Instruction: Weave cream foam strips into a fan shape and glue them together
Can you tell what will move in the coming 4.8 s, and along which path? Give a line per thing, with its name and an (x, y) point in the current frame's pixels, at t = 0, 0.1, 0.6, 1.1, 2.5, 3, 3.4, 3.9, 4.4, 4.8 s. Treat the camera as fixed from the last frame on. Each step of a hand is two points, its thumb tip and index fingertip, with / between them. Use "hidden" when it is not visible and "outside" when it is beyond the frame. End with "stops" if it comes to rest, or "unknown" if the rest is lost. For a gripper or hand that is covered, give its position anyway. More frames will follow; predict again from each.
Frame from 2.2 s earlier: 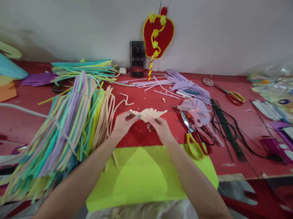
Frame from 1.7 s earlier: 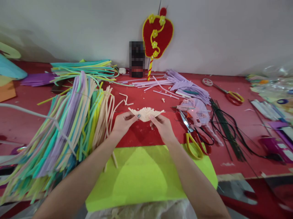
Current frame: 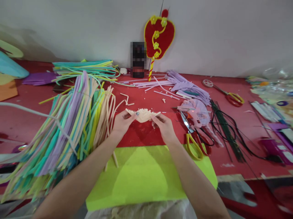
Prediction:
cream fan-shaped piece of strips: (143, 115) (143, 115) (144, 113) (144, 115) (145, 120) (143, 122) stops
long cream strip: hidden hidden hidden hidden hidden (107, 134) (107, 132) (131, 120) (157, 124) (172, 138)
left hand: (139, 114)/(136, 113) (139, 114)/(136, 113) (141, 115)/(140, 112) (141, 116)/(139, 113) (121, 110)/(121, 110) (109, 116)/(108, 116) (107, 112)/(106, 109) (137, 119)/(135, 116) (124, 124)/(121, 129) (118, 128)/(113, 133)
right hand: (152, 116)/(151, 120) (152, 116)/(151, 120) (155, 114)/(154, 117) (154, 115)/(153, 118) (154, 117)/(154, 118) (158, 116)/(158, 111) (159, 116)/(157, 113) (158, 117)/(150, 115) (176, 108)/(166, 112) (179, 107)/(170, 112)

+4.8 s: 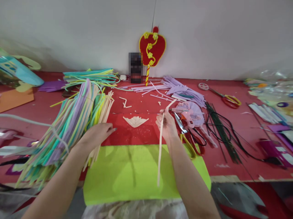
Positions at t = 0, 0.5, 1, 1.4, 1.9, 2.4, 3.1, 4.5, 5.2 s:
cream fan-shaped piece of strips: (136, 122) (136, 122) (136, 122) (136, 122) (136, 122) (136, 122) (137, 119) (132, 112) (136, 114)
long cream strip: (161, 135) (152, 147) (148, 134) (146, 117) (149, 123) (151, 128) (154, 128) (153, 125) (153, 112)
left hand: (115, 128)/(111, 132) (136, 127)/(138, 125) (128, 118)/(126, 118) (121, 115)/(120, 116) (126, 120)/(125, 121) (123, 119)/(119, 117) (132, 121)/(129, 120) (132, 117)/(128, 117) (134, 119)/(130, 120)
right hand: (166, 108)/(160, 113) (139, 127)/(135, 134) (142, 129)/(136, 125) (151, 119)/(149, 117) (143, 125)/(141, 122) (137, 129)/(136, 129) (139, 128)/(140, 127) (145, 119)/(145, 118) (146, 116)/(144, 117)

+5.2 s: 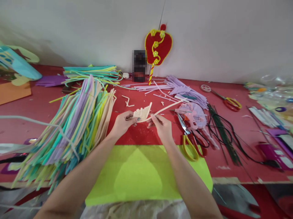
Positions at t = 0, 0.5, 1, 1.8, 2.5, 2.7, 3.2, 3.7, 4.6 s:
cream fan-shaped piece of strips: (142, 113) (146, 113) (147, 112) (148, 111) (146, 113) stops
long cream strip: (158, 113) (163, 116) (165, 116) (167, 119) (168, 119) (168, 119) (166, 119) stops
left hand: (139, 119)/(135, 119) (140, 119)/(138, 113) (138, 116)/(139, 114) (136, 113)/(137, 114) (136, 114)/(137, 113) (137, 115)/(137, 114) (137, 115)/(136, 116) (141, 118)/(141, 116) (139, 116)/(140, 117)
right hand: (152, 116)/(149, 117) (149, 118)/(149, 119) (149, 117)/(148, 117) (151, 116)/(150, 115) (148, 117)/(148, 116) (148, 118)/(148, 116) stops

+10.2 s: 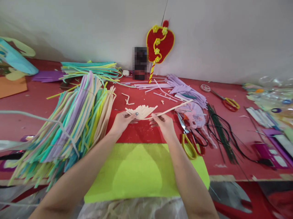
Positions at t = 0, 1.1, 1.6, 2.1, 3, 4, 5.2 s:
cream fan-shaped piece of strips: (143, 111) (140, 107) (138, 106) (136, 105) (135, 107) (137, 108) (140, 110)
long cream strip: (161, 114) (159, 138) stops
pink hot glue gun: (191, 117) (191, 117) (189, 113) (193, 111) (156, 116) (160, 115) (169, 112)
left hand: (139, 114)/(137, 114) (136, 113)/(133, 108) (135, 110)/(134, 110) (135, 110)/(132, 111) (135, 111)/(136, 111) (136, 111)/(138, 111) (139, 114)/(141, 113)
right hand: (154, 115)/(153, 116) (182, 129)/(179, 136) (184, 115)/(192, 115) (180, 115)/(193, 112) (155, 125)/(161, 121) (160, 124)/(165, 120) (167, 122)/(173, 118)

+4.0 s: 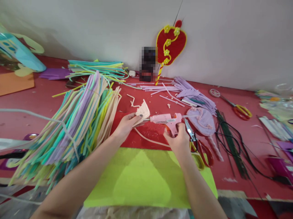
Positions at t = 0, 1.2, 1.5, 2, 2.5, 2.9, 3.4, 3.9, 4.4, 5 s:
cream fan-shaped piece of strips: (143, 111) (147, 115) (148, 115) (149, 117) (151, 119) (152, 120) (153, 122) (152, 120) (152, 121) (157, 129)
pink hot glue gun: (168, 121) (178, 118) (179, 118) (181, 118) (182, 117) (183, 117) (185, 117) (184, 117) (210, 125) (214, 136)
left hand: (142, 116)/(144, 115) (145, 119)/(147, 118) (146, 119)/(148, 118) (147, 121)/(149, 120) (149, 123)/(150, 121) (149, 125)/(151, 124) (150, 126)/(151, 125) (149, 125)/(151, 123) (147, 124)/(146, 123) (150, 127)/(153, 124)
right hand: (167, 130)/(173, 127) (175, 128)/(181, 125) (175, 128)/(182, 124) (176, 128)/(183, 124) (177, 127)/(184, 124) (178, 127)/(185, 124) (180, 127)/(186, 123) (179, 128)/(185, 124) (202, 130)/(209, 131) (204, 136)/(217, 135)

